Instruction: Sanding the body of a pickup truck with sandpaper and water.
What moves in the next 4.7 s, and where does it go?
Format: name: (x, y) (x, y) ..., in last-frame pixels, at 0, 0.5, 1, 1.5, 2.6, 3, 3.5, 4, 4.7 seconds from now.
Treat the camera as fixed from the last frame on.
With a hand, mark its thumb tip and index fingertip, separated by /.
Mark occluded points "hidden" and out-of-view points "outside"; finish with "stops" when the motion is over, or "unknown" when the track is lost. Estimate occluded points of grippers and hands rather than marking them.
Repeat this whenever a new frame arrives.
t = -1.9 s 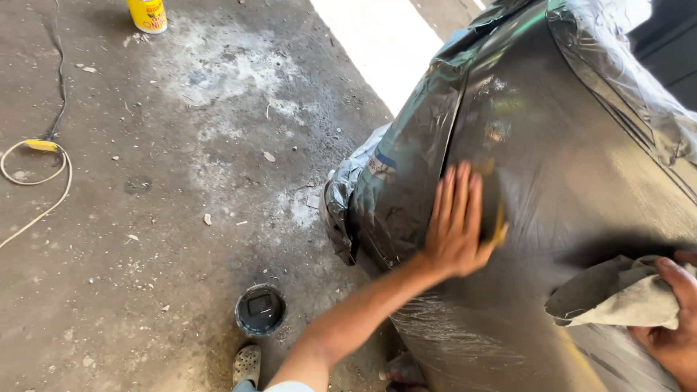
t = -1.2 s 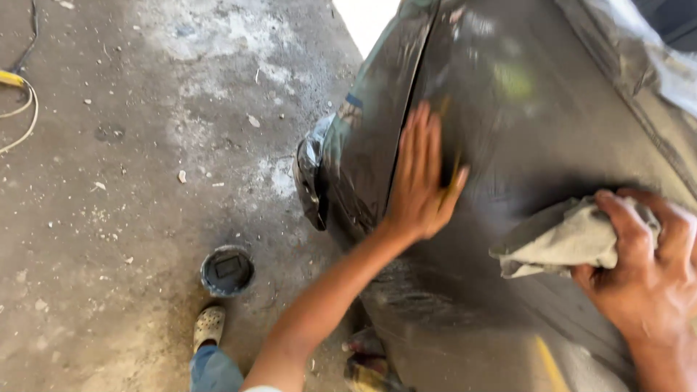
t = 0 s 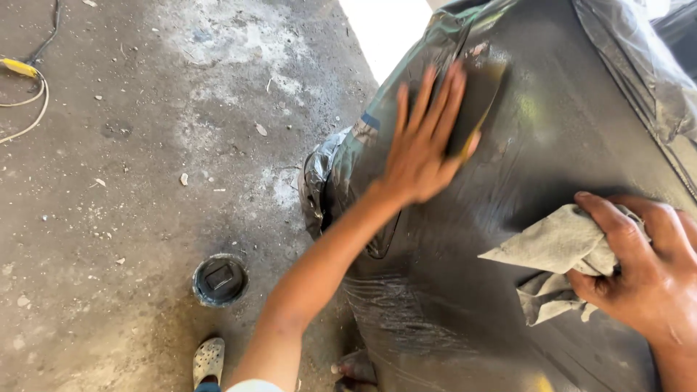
dark sandpaper sheet with yellow backing: (472, 103) (489, 79) (501, 71) (518, 139) (464, 115) (549, 62) outside (561, 108) (457, 121)
gray cloth rag: (561, 253) (560, 253) (561, 237) (642, 195) (609, 262) (602, 266) (591, 258) (604, 264) (596, 258)
left hand: (470, 150)/(452, 92) (489, 133)/(469, 66) (506, 135)/(474, 66) (521, 155)/(523, 89) (498, 120)/(484, 48) (582, 102)/(567, 16) (606, 11)/outside (591, 128)/(596, 45) (495, 128)/(478, 65)
right hand: (577, 243)/(587, 200) (579, 250)/(582, 194) (583, 230)/(596, 173) (665, 184)/outside (637, 273)/(634, 216) (631, 284)/(625, 223) (626, 278)/(620, 218) (631, 283)/(634, 221) (619, 277)/(623, 217)

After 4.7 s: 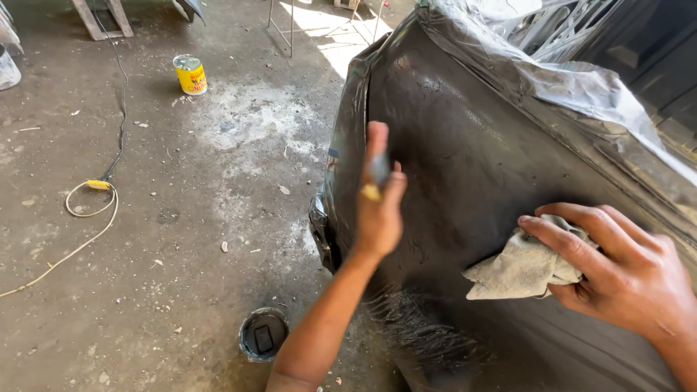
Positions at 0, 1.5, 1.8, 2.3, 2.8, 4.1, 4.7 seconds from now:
dark sandpaper sheet with yellow backing: (376, 176) (465, 158) (405, 77) (425, 112) (479, 156) (272, 367) outside
gray cloth rag: (525, 262) (613, 219) (591, 215) (643, 196) (607, 211) (591, 246) (342, 150)
left hand: (403, 175)/(380, 133) (506, 175)/(481, 121) (453, 100)/(422, 53) (477, 134)/(446, 84) (520, 176)/(487, 119) (289, 367)/(280, 337) outside/(190, 385)
right hand: (557, 276)/(526, 222) (588, 225)/(569, 202) (572, 241)/(578, 186) (617, 205)/(640, 199) (599, 225)/(606, 207) (569, 248)/(588, 215) (332, 169)/(324, 140)

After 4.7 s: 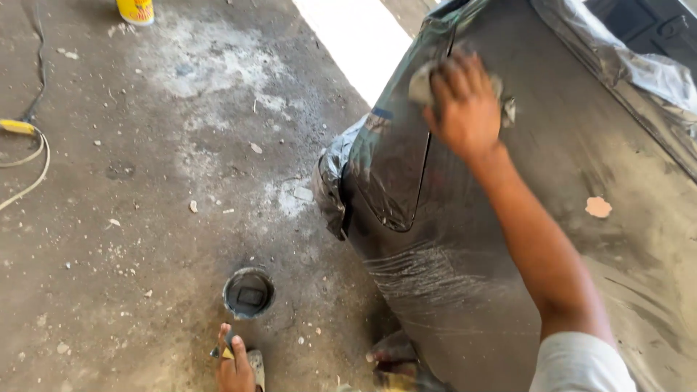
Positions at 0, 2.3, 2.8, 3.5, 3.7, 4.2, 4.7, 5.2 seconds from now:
dark sandpaper sheet with yellow backing: (227, 347) hidden hidden hidden (293, 226) (256, 283) (227, 294) (294, 287)
gray cloth rag: (452, 87) outside (523, 2) (294, 214) (254, 218) (242, 216) (255, 214) (255, 181)
right hand: (431, 107)/(435, 75) (685, 183)/outside (495, 14)/outside (321, 218)/(320, 222) (303, 236)/(304, 241) (252, 287)/(248, 288) (224, 282)/(219, 282) (297, 280)/(293, 290)

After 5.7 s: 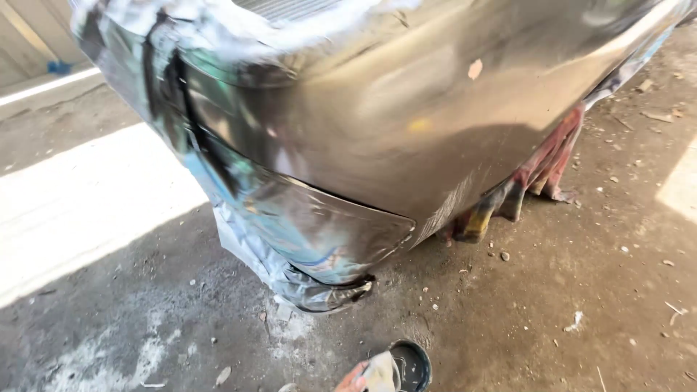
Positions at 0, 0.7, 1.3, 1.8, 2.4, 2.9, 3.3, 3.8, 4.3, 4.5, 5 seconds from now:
dark sandpaper sheet with yellow backing: (421, 312) (370, 186) (358, 185) (353, 166) (393, 171) (355, 184) (314, 215) (326, 207) (330, 219) (378, 162) (350, 186)
gray cloth rag: (379, 375) (204, 117) (252, 111) (251, 108) (258, 108) (255, 109) (253, 112) (259, 117) (260, 114) stops
left hand: (360, 374)/(377, 359) (230, 119)/(176, 86) (265, 131)/(239, 94) (261, 130)/(237, 93) (266, 129)/(243, 88) (265, 131)/(242, 88) (269, 131)/(240, 92) (271, 137)/(246, 96) (275, 134)/(246, 91) stops
right hand: (559, 379)/(559, 362) (377, 204)/(356, 159) (369, 196)/(345, 162) (368, 190)/(357, 161) (389, 166)/(394, 157) (351, 195)/(352, 186) (318, 206)/(305, 178) (326, 200)/(316, 174) (339, 202)/(323, 182) (383, 153)/(372, 131) (346, 183)/(332, 165)

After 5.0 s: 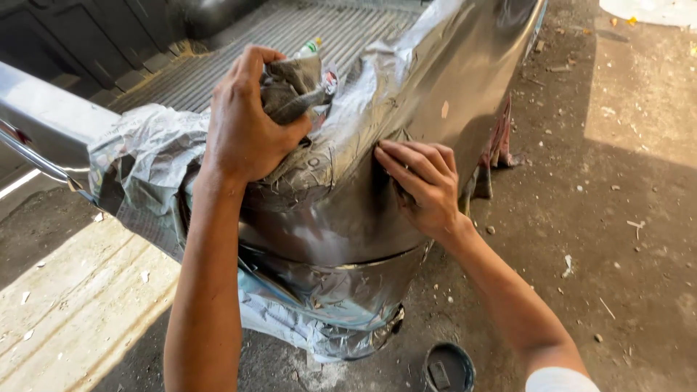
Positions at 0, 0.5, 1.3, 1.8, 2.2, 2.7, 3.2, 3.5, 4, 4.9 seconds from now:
dark sandpaper sheet with yellow backing: (401, 172) (440, 112) (404, 178) (361, 246) (362, 276) (410, 272) (394, 278) (409, 274) (416, 268) (403, 272)
gray cloth rag: (294, 90) (289, 92) (287, 95) (287, 99) (285, 103) (292, 106) (287, 112) (283, 119) (279, 110) (289, 116)
left hand: (312, 116)/(280, 66) (310, 119)/(275, 68) (306, 124)/(275, 73) (299, 123)/(269, 73) (299, 128)/(270, 74) (301, 122)/(270, 71) (297, 127)/(266, 83) (292, 130)/(271, 94) (291, 131)/(276, 98) (300, 136)/(276, 92)
right hand: (394, 169)/(379, 150) (437, 101)/(431, 75) (400, 174)/(399, 139) (380, 244)/(353, 221) (366, 263)/(354, 239) (406, 268)/(402, 244) (396, 278)/(392, 249) (407, 273)/(405, 248) (416, 269)/(412, 244) (402, 271)/(409, 242)

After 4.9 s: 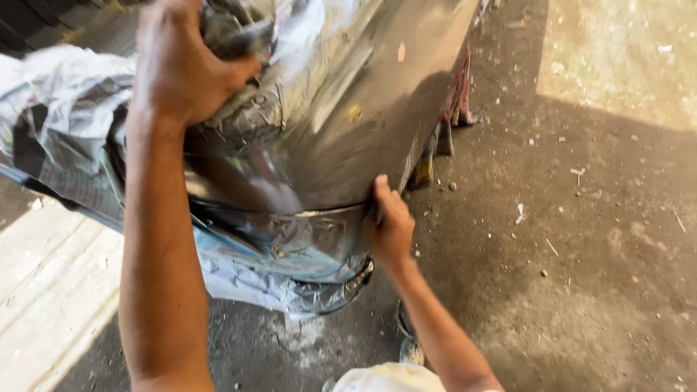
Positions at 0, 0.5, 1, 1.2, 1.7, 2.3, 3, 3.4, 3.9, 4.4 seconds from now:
dark sandpaper sheet with yellow backing: (377, 209) (362, 205) (389, 170) (397, 151) (387, 169) (394, 136) (401, 114) (403, 118) (387, 161) (405, 120)
gray cloth rag: (236, 29) (232, 16) (238, 20) (240, 21) (239, 24) (240, 13) (241, 4) outside (72, 49) (53, 62)
left hand: (253, 56)/outside (247, 53)/outside (260, 46)/outside (256, 42)/outside (257, 51)/outside (268, 47)/outside (263, 40)/outside (178, 11)/outside (100, 39)/outside (102, 102)/outside
right hand: (376, 209)/(381, 178) (370, 203)/(365, 168) (387, 179)/(384, 147) (399, 164)/(393, 126) (386, 184)/(378, 151) (402, 147)/(392, 117) (405, 135)/(397, 90) (410, 139)/(410, 89) (394, 178)/(383, 141) (412, 153)/(405, 101)

